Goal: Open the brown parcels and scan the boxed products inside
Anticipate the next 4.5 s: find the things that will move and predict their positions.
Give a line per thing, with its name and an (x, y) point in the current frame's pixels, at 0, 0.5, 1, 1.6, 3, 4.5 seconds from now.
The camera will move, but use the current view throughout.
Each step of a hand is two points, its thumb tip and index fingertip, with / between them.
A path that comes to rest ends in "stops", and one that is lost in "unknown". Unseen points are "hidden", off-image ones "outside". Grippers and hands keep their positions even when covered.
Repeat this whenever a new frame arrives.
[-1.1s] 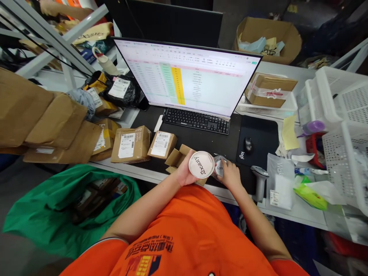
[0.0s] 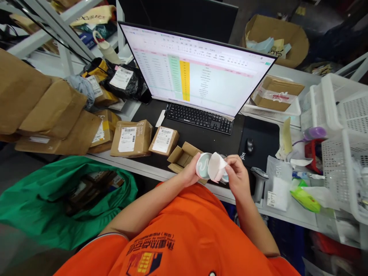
white cosmetic jar with inner seal: (204, 166) (209, 171) (204, 166) (207, 167) (206, 168) (217, 159)
white jar lid with logo: hidden hidden (225, 163) (227, 166) (210, 168) (217, 156)
white cosmetic jar with blue base label: (225, 176) (225, 176) (225, 176) (225, 176) (225, 176) (232, 169)
left hand: (202, 152)/(214, 157) (206, 157)/(220, 164) (201, 155)/(212, 160) (201, 154)/(217, 161) (202, 156)/(211, 153) (206, 171)/(207, 170)
right hand: (224, 165)/(224, 167) (218, 173)/(217, 173) (207, 173)/(206, 171) (221, 170)/(227, 151) (206, 180)/(211, 159) (225, 173)/(236, 161)

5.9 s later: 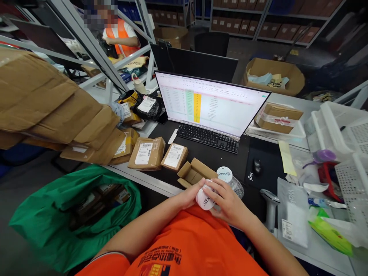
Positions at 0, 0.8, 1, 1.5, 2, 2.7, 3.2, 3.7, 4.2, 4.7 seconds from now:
white cosmetic jar with blue base label: (204, 198) (211, 204) (212, 191) (208, 182) (209, 187) (211, 184) (208, 187) (206, 176) (211, 179) (207, 183)
white jar lid with logo: (206, 199) (220, 207) (237, 196) (235, 193) (235, 189) (235, 189) (235, 189) (233, 190) (229, 181) (210, 183)
left hand: (207, 176)/(216, 187) (223, 188)/(223, 204) (214, 174)/(223, 188) (204, 168)/(219, 173) (208, 177)/(216, 182) (203, 181)/(221, 178) (209, 175)/(219, 177) (198, 165)/(213, 165) (205, 166)/(218, 170) (203, 176)/(210, 168)
right hand: (212, 204)/(202, 189) (220, 229)/(207, 235) (239, 205)/(229, 194) (231, 188)/(228, 183) (218, 181)/(216, 181) (224, 209)/(218, 209) (207, 187)/(209, 186) (230, 196)/(237, 184) (225, 189)/(236, 169) (199, 199)/(214, 172)

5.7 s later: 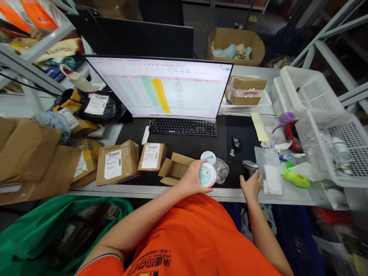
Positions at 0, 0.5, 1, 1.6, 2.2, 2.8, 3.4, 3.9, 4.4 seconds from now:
white cosmetic jar with blue base label: (207, 175) (218, 180) (215, 173) stops
grey handheld barcode scanner: (250, 166) (252, 180) (236, 180) (233, 177) (223, 176) (215, 186) (252, 166) stops
slim white product box: hidden hidden hidden hidden (182, 170) (183, 173) (178, 186) (181, 204) (179, 193)
small open cardboard box: (175, 169) (175, 169) (175, 169) (184, 170) stops
left hand: (210, 190)/(207, 161) (212, 185)/(228, 174) (217, 170)/(229, 163) (195, 182)/(194, 178) (171, 166)/(174, 167) (174, 164)/(177, 166) (171, 169)/(171, 173) (189, 176)/(191, 184) (187, 181)/(187, 177)
right hand: (235, 168)/(240, 165) (248, 189)/(246, 187) (238, 191)/(237, 190) (234, 189)/(234, 188) (220, 189)/(219, 182) (214, 197)/(210, 190) (247, 171)/(253, 173) (231, 144)/(237, 137) (233, 141)/(237, 137)

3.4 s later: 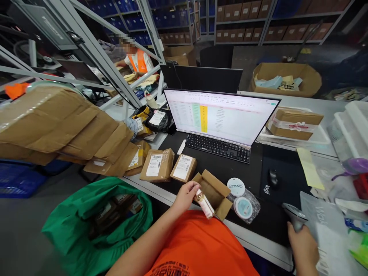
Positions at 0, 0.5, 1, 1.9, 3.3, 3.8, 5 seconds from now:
slim white product box: (205, 205) (206, 226) (204, 213) (204, 205) (203, 201) (203, 199) (200, 199)
left hand: (202, 185)/(200, 189) (218, 199)/(217, 208) (215, 203)/(214, 198) (213, 195)/(211, 193) (212, 191)/(209, 189) (211, 189)/(209, 188) (209, 189)/(207, 188)
right hand: (287, 219)/(296, 226) (268, 178)/(277, 171) (270, 175)/(276, 171) (266, 174)/(273, 168) (236, 159)/(236, 153) (236, 158)/(234, 155) (227, 150)/(228, 147)

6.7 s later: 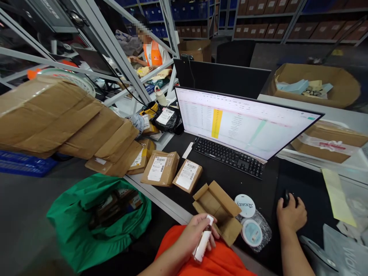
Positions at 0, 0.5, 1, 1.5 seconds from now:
slim white product box: (204, 238) (205, 236) (207, 236) (216, 236)
left hand: (213, 217)/(214, 221) (215, 216)/(215, 224) (218, 217)/(216, 227) (228, 221)/(223, 229)
right hand: (281, 198)/(289, 194) (280, 198)/(288, 194) (280, 199)/(291, 195) (249, 240)/(255, 218)

